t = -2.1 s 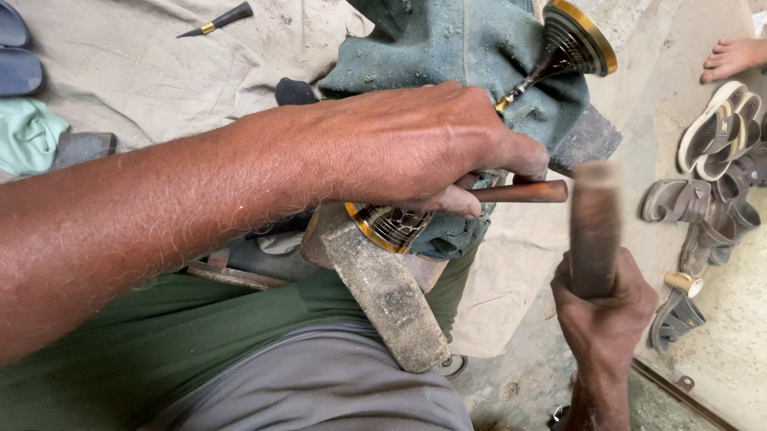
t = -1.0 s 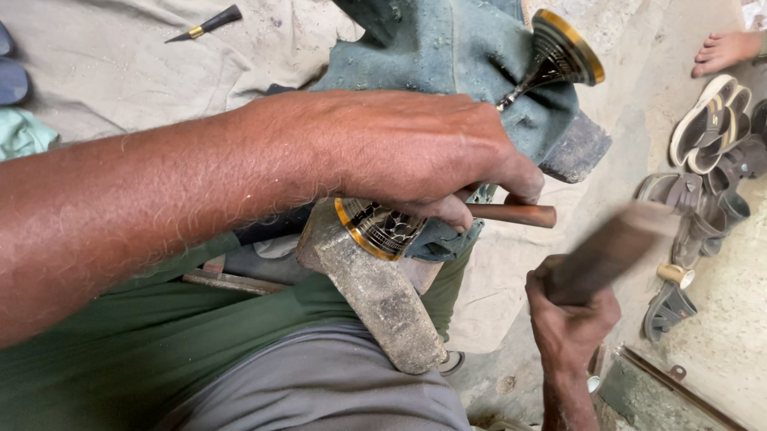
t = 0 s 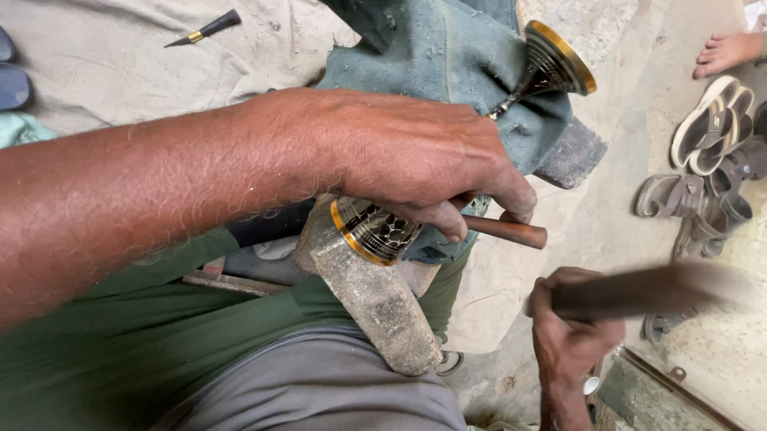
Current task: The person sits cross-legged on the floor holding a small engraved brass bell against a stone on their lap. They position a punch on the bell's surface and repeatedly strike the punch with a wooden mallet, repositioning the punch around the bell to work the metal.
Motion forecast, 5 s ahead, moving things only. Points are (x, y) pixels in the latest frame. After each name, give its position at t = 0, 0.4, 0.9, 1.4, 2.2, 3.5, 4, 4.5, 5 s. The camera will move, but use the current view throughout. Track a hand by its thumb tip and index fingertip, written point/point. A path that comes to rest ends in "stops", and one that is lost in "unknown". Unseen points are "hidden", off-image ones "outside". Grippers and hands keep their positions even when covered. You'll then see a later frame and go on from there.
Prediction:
copper-brown metal punch: (500, 229) (497, 233) (498, 238) (496, 238) (485, 237) (466, 194) (474, 207) (479, 197) (474, 198)
flat dark wooden mallet stick: (635, 293) (628, 298) (612, 295) (552, 273) (561, 289) (623, 287) (605, 252) (618, 268) (573, 238)
left hand: (444, 241)/(500, 215) (446, 247)/(506, 222) (447, 249)/(513, 227) (453, 253)/(526, 235) (435, 249)/(497, 234) (443, 218)/(476, 178) (448, 227)/(483, 189) stops
right hand: (538, 281)/(548, 280) (537, 276)/(551, 275) (536, 280)/(547, 280) (528, 280)/(538, 279) (489, 281)/(505, 277) (533, 290)/(571, 276) (531, 291)/(555, 279) (528, 283)/(546, 272) (540, 295)/(566, 271)

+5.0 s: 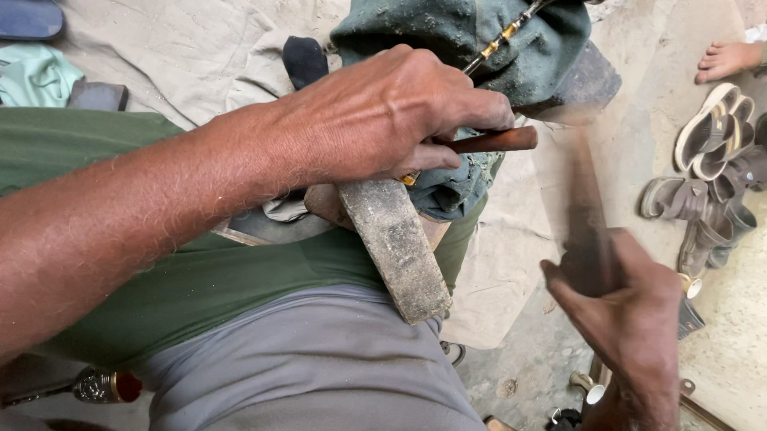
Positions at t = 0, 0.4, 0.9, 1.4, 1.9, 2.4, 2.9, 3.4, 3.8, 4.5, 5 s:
copper-brown metal punch: (488, 142) (492, 141) (493, 146) (493, 150) (496, 152) (493, 157) (417, 119) (441, 84) (474, 98) (493, 147) (491, 122)
flat dark wooden mallet stick: (581, 215) (668, 227) (575, 212) (624, 231) (633, 234) (596, 234) (505, 158) (556, 154) (669, 197) (679, 221) (690, 189)
left hand: (459, 172)/(500, 127) (461, 170)/(507, 124) (469, 168)/(511, 125) (467, 169)/(515, 129) (469, 163)/(518, 131) (468, 167)/(511, 138) (401, 147)/(451, 111) (420, 134)/(456, 70) (460, 144)/(500, 76) (459, 170)/(514, 121) (460, 159)/(485, 107)
right hand: (547, 274)/(573, 250) (562, 260)/(580, 252) (534, 277)/(561, 264) (548, 262)/(568, 251) (545, 281)/(566, 269) (534, 277)/(556, 266) (455, 223)/(465, 184) (481, 215)/(504, 188) (560, 243)/(590, 216) (589, 243)/(612, 228) (597, 230)/(624, 211)

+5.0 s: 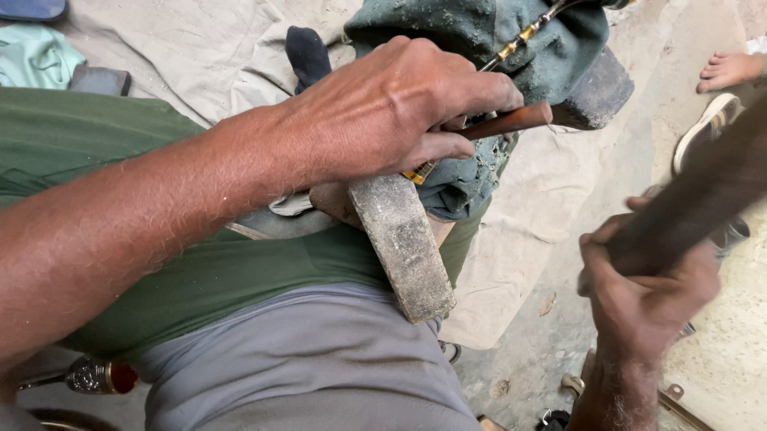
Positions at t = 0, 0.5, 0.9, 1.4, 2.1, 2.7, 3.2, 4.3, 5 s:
copper-brown metal punch: (501, 123) (498, 131) (499, 129) (498, 128) (501, 128) (501, 132) (503, 135) (483, 114) (395, 117)
flat dark wooden mallet stick: (693, 198) (660, 159) (629, 164) (620, 155) (687, 152) (700, 215) (651, 187) (654, 197) (475, 121)
left hand: (468, 159)/(496, 108) (469, 166)/(495, 119) (470, 162)/(506, 111) (469, 162)/(510, 110) (472, 159)/(506, 107) (472, 152)/(508, 111) (472, 150)/(511, 114) (460, 147)/(506, 93) (376, 150)/(401, 107)
right hand: (598, 235)/(627, 217) (588, 226)/(618, 198) (582, 212)/(608, 185) (577, 199)/(607, 169) (576, 207)/(606, 188) (602, 230)/(636, 212) (601, 224)/(625, 207) (560, 228)/(586, 215) (517, 213)/(532, 174)

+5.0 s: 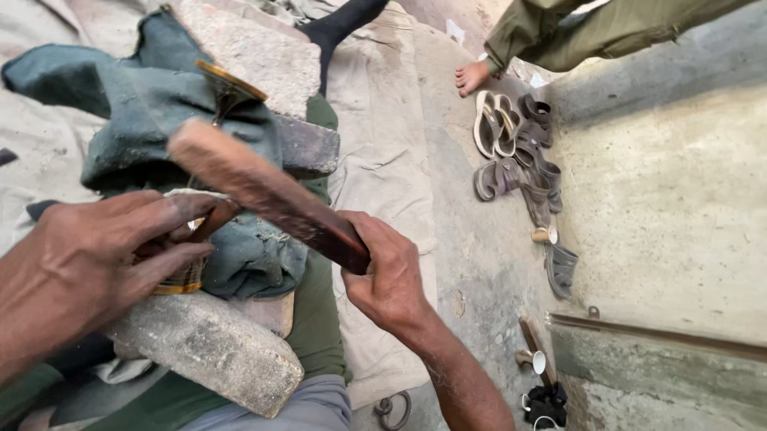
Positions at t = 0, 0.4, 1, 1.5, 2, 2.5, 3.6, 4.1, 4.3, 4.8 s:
copper-brown metal punch: (210, 224) (212, 219) (242, 209) (239, 209) (241, 208) (246, 208) (246, 209) (247, 208) (238, 206) (205, 186)
flat dark wooden mallet stick: (273, 198) (286, 199) (405, 172) (385, 167) (306, 175) (373, 173) (375, 196) (426, 188) (384, 201) (408, 185)
left hand: (205, 261)/(212, 212) (206, 252)/(216, 201) (230, 241)/(232, 181) (230, 241)/(236, 181) (230, 242)/(234, 191) (236, 240)/(240, 185) (235, 241)/(246, 180) (239, 238)/(243, 183) (231, 232)/(231, 179) (223, 223)/(199, 170)
right hand: (356, 252)/(344, 217) (366, 265)/(349, 219) (368, 233)/(377, 211) (358, 220)/(365, 198) (371, 229)/(357, 206) (352, 213)/(357, 183) (408, 246)/(409, 221) (392, 240)/(403, 214) (410, 259)/(415, 243) (354, 252)/(366, 235)

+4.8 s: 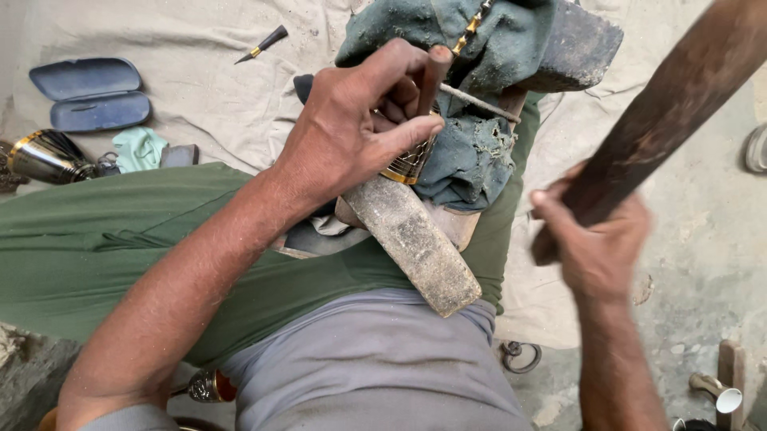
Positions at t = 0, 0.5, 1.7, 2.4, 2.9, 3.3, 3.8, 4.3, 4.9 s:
copper-brown metal punch: (430, 85) (444, 91) (448, 95) (445, 97) (447, 97) (449, 102) (447, 99) (445, 105) (436, 120)
flat dark wooden mallet stick: (653, 126) (611, 104) (578, 119) (573, 116) (593, 118) (584, 132) (640, 123) (551, 109) (532, 153)
left hand: (434, 127)/(430, 67) (440, 128)/(453, 54) (439, 126)/(461, 65) (435, 127)/(454, 69) (433, 130)/(455, 75) (436, 126)/(454, 75) (435, 132)/(452, 73) (427, 142)/(435, 93) (426, 151)/(455, 102)
right hand: (543, 192)/(564, 177) (616, 201)/(651, 127) (617, 197)/(639, 137) (604, 186)/(622, 128) (598, 182)/(634, 115) (608, 203)/(630, 138) (595, 200)/(662, 109) (572, 192)/(616, 108) (552, 225)/(596, 157)

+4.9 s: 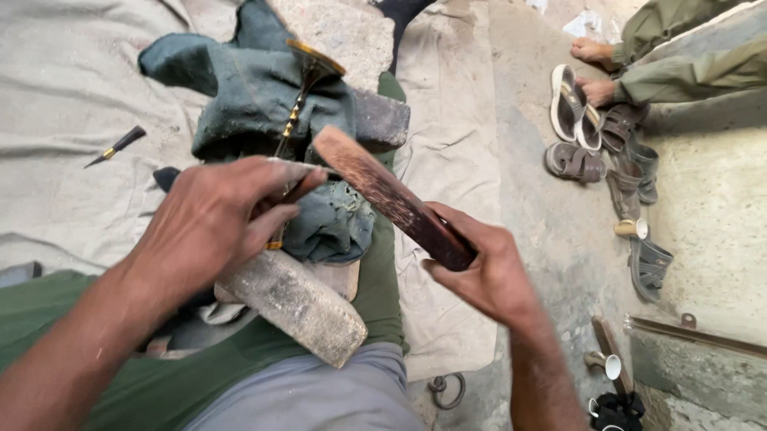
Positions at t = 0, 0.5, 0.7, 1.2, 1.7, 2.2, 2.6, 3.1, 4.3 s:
copper-brown metal punch: (301, 189) (259, 345) (292, 328) (230, 201) (289, 159) (335, 170) (343, 182) (341, 176) (335, 169)
flat dark wooden mallet stick: (395, 201) (389, 250) (389, 242) (407, 251) (430, 257) (528, 236) (526, 217) (551, 210) (551, 223)
left hand: (299, 217)/(313, 171) (280, 360)/(265, 324) (304, 350)/(296, 307) (258, 242)/(246, 217) (289, 193)/(284, 150) (327, 204)/(344, 151) (332, 215)/(358, 162) (330, 207)/(347, 150) (324, 201)/(330, 154)
right hand: (428, 257)/(442, 195) (367, 265)/(377, 251) (367, 254)/(375, 243) (384, 267)/(393, 261) (407, 277)/(418, 268) (472, 265)/(491, 241) (474, 263)/(491, 247) (495, 269)/(511, 256) (498, 241)/(512, 238)

